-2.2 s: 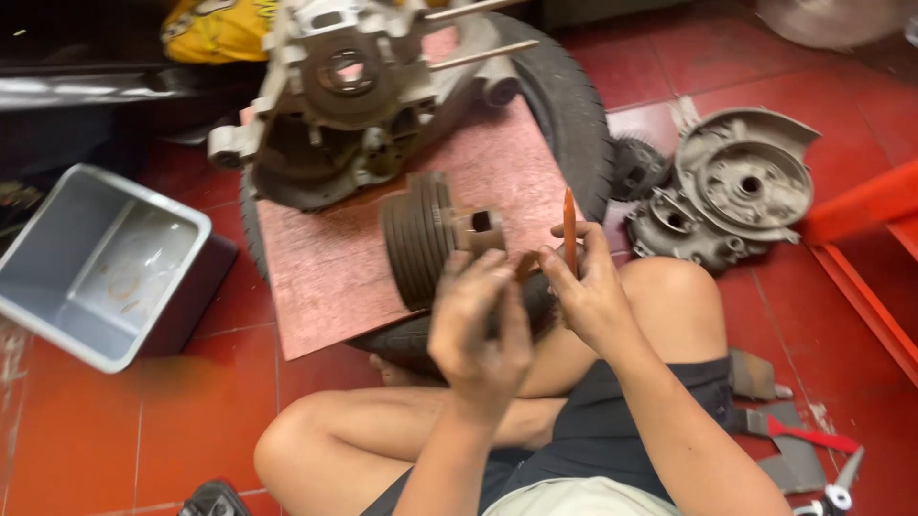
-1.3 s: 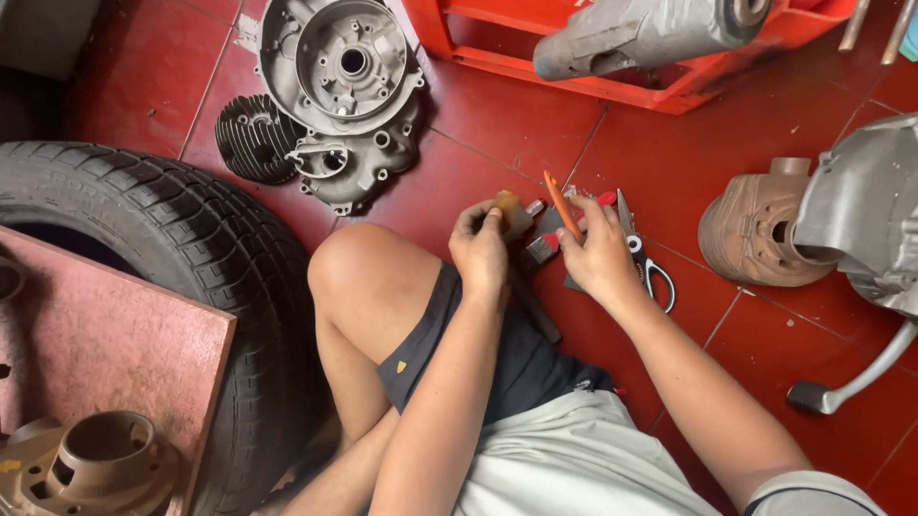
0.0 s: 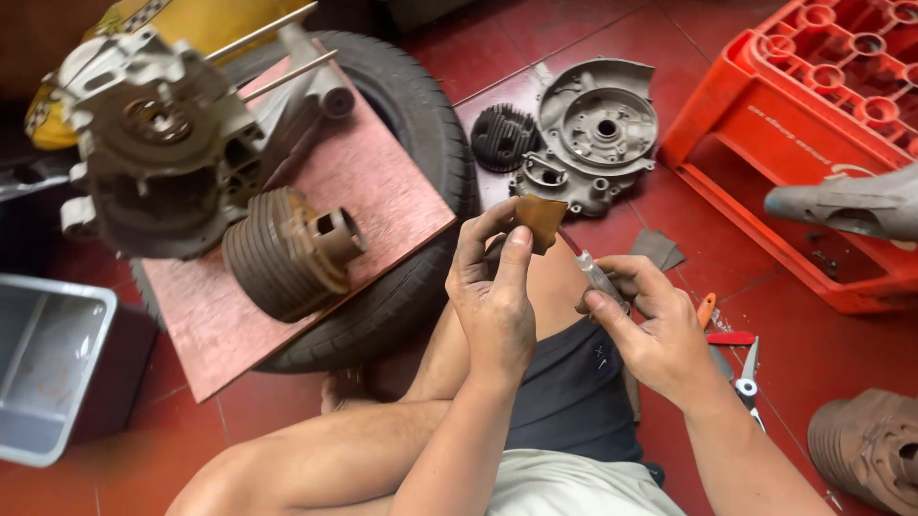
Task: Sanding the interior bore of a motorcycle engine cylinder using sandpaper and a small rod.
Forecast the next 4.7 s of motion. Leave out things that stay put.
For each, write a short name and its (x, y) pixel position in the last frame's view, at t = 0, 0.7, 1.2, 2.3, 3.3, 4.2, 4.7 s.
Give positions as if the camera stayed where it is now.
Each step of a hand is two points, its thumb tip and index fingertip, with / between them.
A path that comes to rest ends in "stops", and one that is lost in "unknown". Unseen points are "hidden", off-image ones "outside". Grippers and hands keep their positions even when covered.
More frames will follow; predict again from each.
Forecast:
finned engine cylinder: (291, 254) (291, 254) (291, 254) (291, 254) (561, 211) (565, 222) (567, 223)
small folded sandpaper piece: (539, 221) (550, 248) (565, 263) (579, 267) (594, 243) (604, 243) (593, 238)
small red-shafted screwdriver with clear handle: (595, 275) (600, 249) (614, 282) (620, 276) (616, 307) (612, 283) (600, 288)
left hand: (528, 230)/(514, 203) (544, 266)/(539, 245) (577, 297)/(562, 272) (582, 304)/(566, 277) (589, 276)/(587, 270) (597, 268)/(555, 213) (586, 275)/(551, 219)
right hand: (584, 297)/(587, 266) (564, 265)/(560, 256) (578, 287)/(573, 272) (594, 281)/(599, 266) (612, 342)/(625, 305) (613, 289)/(620, 272) (601, 308)/(619, 283)

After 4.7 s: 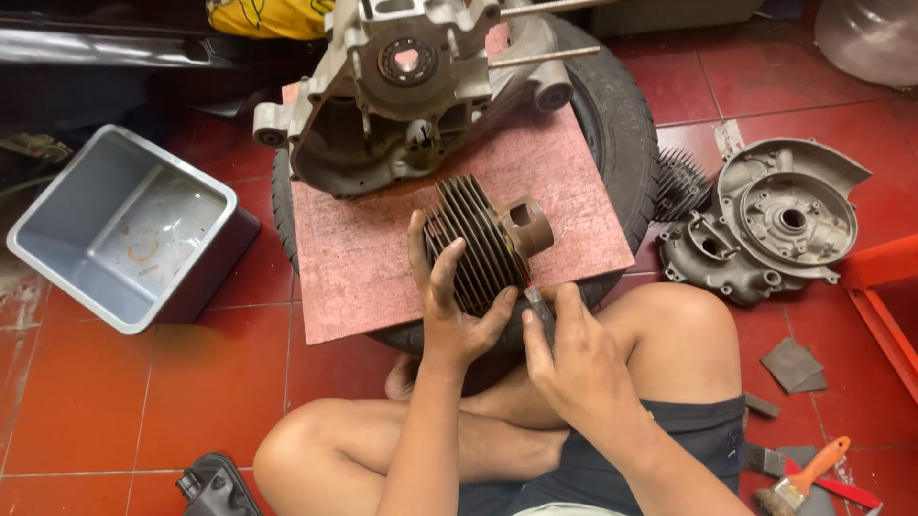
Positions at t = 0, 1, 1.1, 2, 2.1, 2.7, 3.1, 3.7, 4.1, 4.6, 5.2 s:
finned engine cylinder: (485, 244) (461, 242) (463, 239) (471, 236) (471, 231) (474, 230) (472, 227) (474, 224) (476, 223) (467, 224) (458, 224)
small folded sandpaper piece: (518, 255) (510, 256) (506, 248) (510, 263) (514, 270) (520, 273) (523, 277) (524, 275) (523, 276) (519, 269) (510, 258)
small red-shafted screwdriver with clear handle: (538, 301) (516, 294) (512, 286) (524, 296) (527, 300) (531, 300) (536, 308) (537, 303) (532, 295) (522, 288) (507, 273)
left hand: (515, 291)/(463, 243) (475, 235)/(427, 195) (468, 214)/(455, 188) (457, 222)/(457, 197) stops
right hand: (531, 322)/(546, 296) (525, 296)/(528, 268) (518, 284)/(516, 270) (521, 293)/(516, 282) (524, 296)/(521, 286) (519, 304)/(538, 281) (527, 321)/(545, 294) (533, 322)/(544, 295) (535, 308)/(539, 304) (533, 302)/(540, 310) (522, 288)/(527, 288)

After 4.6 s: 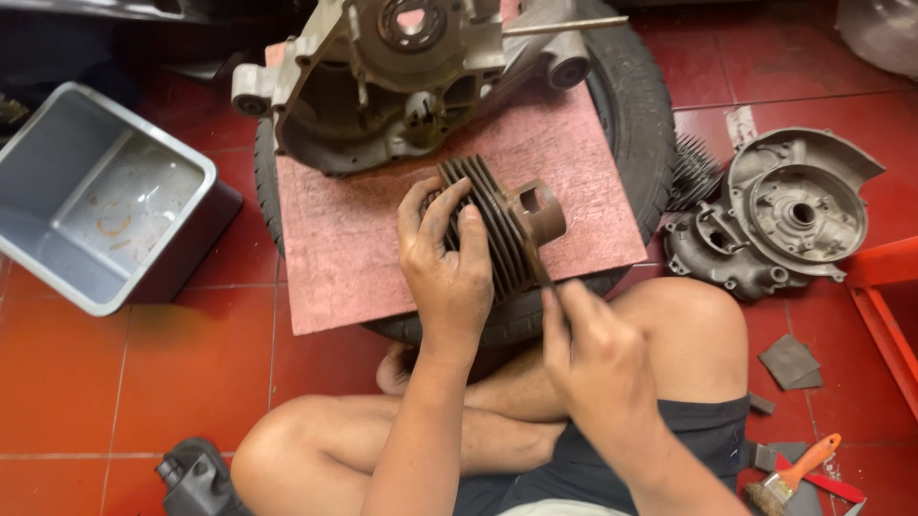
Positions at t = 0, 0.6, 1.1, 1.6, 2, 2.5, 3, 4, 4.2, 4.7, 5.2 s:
finned engine cylinder: (496, 224) (493, 224) (491, 225) (495, 226) (493, 224) (496, 225) (495, 236) (486, 237) stops
small folded sandpaper piece: (539, 268) (530, 256) (534, 265) (605, 258) (562, 208) (570, 209) (568, 159) (570, 160) (541, 228) (521, 249) (527, 261)
small red-shafted screwdriver with clear handle: (554, 298) (543, 280) (545, 292) (627, 301) (579, 234) (577, 239) (575, 244) (504, 172) stops
right hand: (554, 305)/(562, 315) (543, 289)/(548, 289) (546, 294)/(545, 307) (607, 287)/(615, 303) (567, 219)/(572, 221) (557, 213)/(559, 204) (592, 164)/(592, 163) (591, 158)/(586, 145) (563, 227)/(559, 200) (546, 262)/(539, 237) (526, 290)/(544, 252)

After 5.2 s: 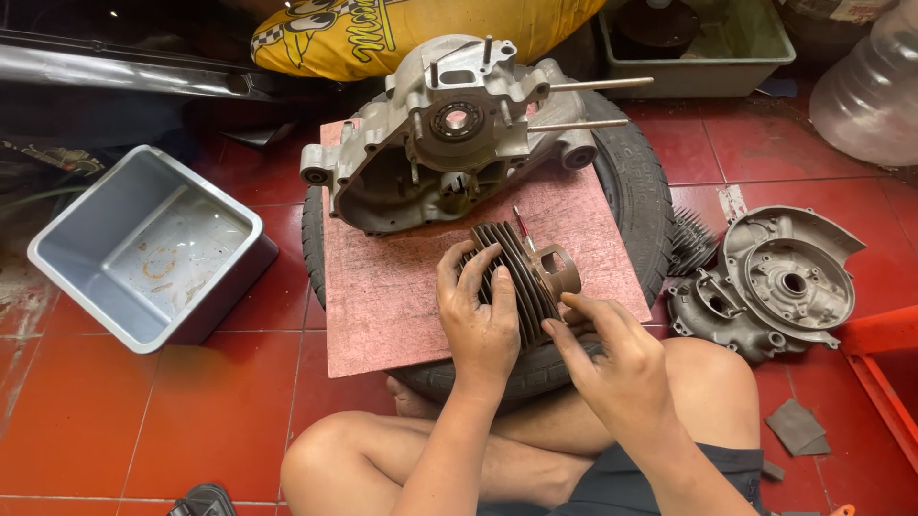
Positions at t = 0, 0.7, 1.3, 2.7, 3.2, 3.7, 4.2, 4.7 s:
finned engine cylinder: (514, 282) (514, 280) (527, 277) (530, 268) (530, 268) (529, 267) (522, 269) (521, 270)
small folded sandpaper piece: (554, 305) (559, 329) (566, 301) (558, 297) (555, 287) (558, 300) (545, 256) (559, 261)
left hand: (503, 274)/(500, 250) (499, 272)/(497, 248) (537, 282)/(510, 253) (533, 258)/(511, 230) stops
right hand: (552, 331)/(568, 299) (552, 342)/(564, 324) (564, 317)/(566, 296) (565, 316)/(559, 301) (574, 307)/(553, 290) (572, 326)/(554, 302) (572, 267)/(540, 250) (571, 275)/(545, 262)

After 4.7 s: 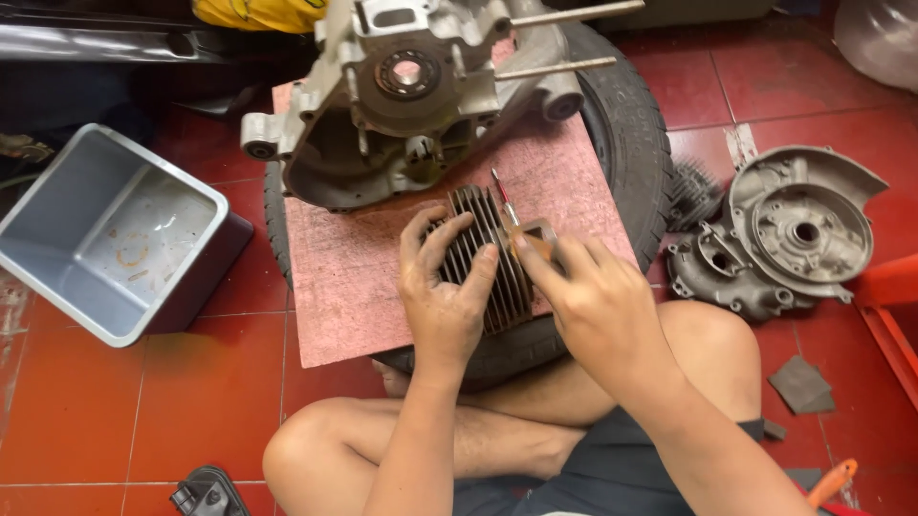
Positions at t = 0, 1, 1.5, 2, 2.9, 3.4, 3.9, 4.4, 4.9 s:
finned engine cylinder: (491, 258) (487, 263) (494, 280) (496, 279) (495, 281) (492, 255) stops
small folded sandpaper piece: (534, 245) (534, 250) (551, 279) (556, 286) (587, 259) (553, 259) (536, 257) (549, 256) (529, 246)
left hand: (496, 247)/(469, 216) (489, 246)/(461, 218) (512, 301)/(487, 265) (505, 285)/(481, 256) (501, 287)/(483, 259) (479, 228)/(469, 209) stops
right hand: (548, 262)/(518, 247) (542, 260)/(550, 236) (549, 275)/(568, 294) (552, 285)/(584, 305) (579, 233)/(606, 256) (537, 271)/(560, 285) (531, 233)/(561, 253) (536, 263)/(561, 277) (520, 239)/(548, 255)

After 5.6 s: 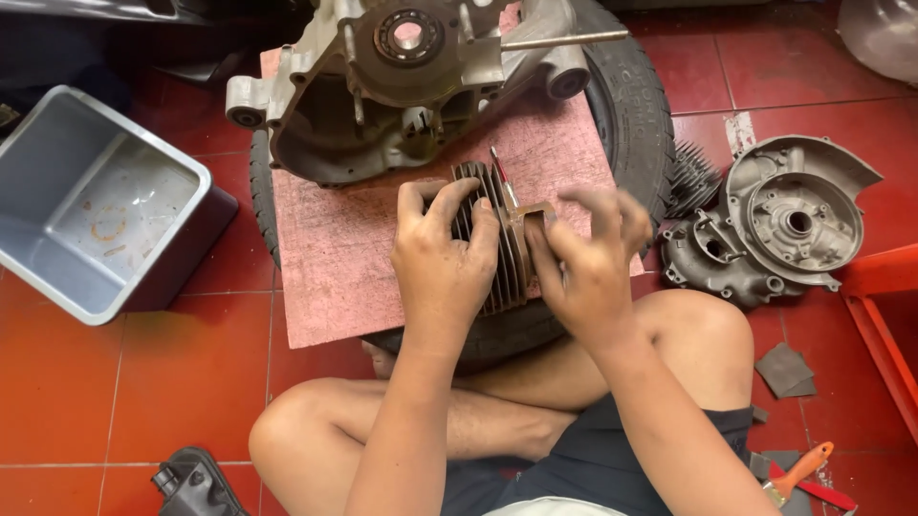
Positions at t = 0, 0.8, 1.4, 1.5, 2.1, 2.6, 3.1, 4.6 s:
small folded sandpaper piece: (542, 229) (545, 253) (542, 252) (540, 238) (540, 238) (541, 217) (541, 215) (545, 241)
right hand: (526, 224)/(553, 248) (531, 247)/(554, 271) (529, 247)/(545, 263) (526, 232)/(551, 258) (522, 239)/(551, 267) (524, 218)/(552, 244) (528, 211)/(558, 244) (522, 238)/(553, 278)

